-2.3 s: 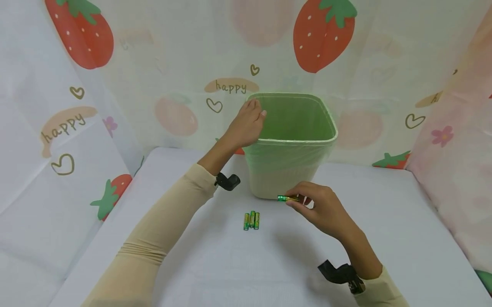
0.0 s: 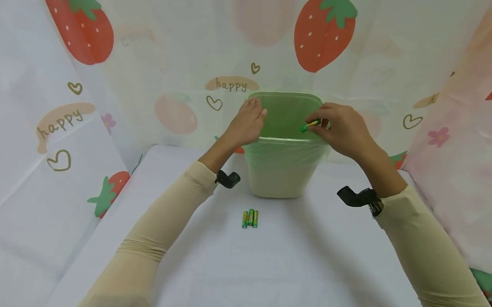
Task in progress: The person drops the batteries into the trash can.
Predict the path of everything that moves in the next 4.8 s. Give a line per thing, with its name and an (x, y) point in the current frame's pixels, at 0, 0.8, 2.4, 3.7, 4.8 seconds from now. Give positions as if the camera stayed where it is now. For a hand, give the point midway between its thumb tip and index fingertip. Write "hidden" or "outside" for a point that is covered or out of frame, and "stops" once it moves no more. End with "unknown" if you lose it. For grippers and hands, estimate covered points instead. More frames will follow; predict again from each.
green and gold battery: (311, 125) (301, 123) hidden hidden hidden
right hand: (300, 129) (294, 126) (287, 148) (264, 199) (255, 215)

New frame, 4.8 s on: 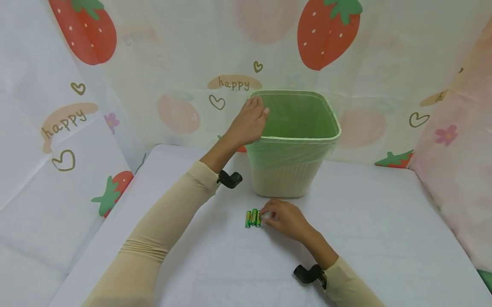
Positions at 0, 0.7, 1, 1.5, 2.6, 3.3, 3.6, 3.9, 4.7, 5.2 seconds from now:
green and gold battery: (259, 219) (259, 219) (265, 221) (268, 225) (273, 209) (285, 197) (292, 185) (299, 170) (301, 129) (297, 120)
right hand: (257, 215) (256, 217) (258, 220) (261, 222) (266, 208) (275, 197) (281, 187) (288, 172) (292, 130) (289, 123)

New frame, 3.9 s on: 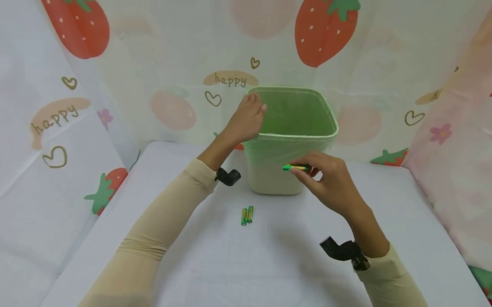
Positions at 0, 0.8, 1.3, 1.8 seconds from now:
green and gold battery: (295, 168) (298, 126) (294, 118) hidden
right hand: (285, 170) (288, 128) (285, 120) unknown

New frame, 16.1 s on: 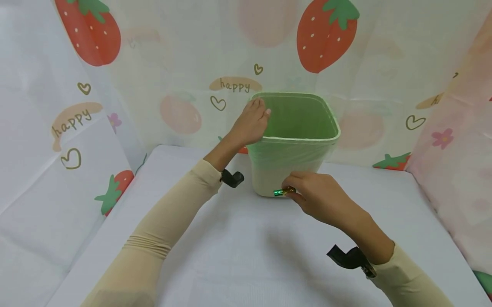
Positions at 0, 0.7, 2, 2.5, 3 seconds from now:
green and gold battery: (284, 192) (291, 178) (295, 141) (295, 127) (292, 125)
right hand: (280, 194) (285, 181) (289, 144) (288, 132) (286, 128)

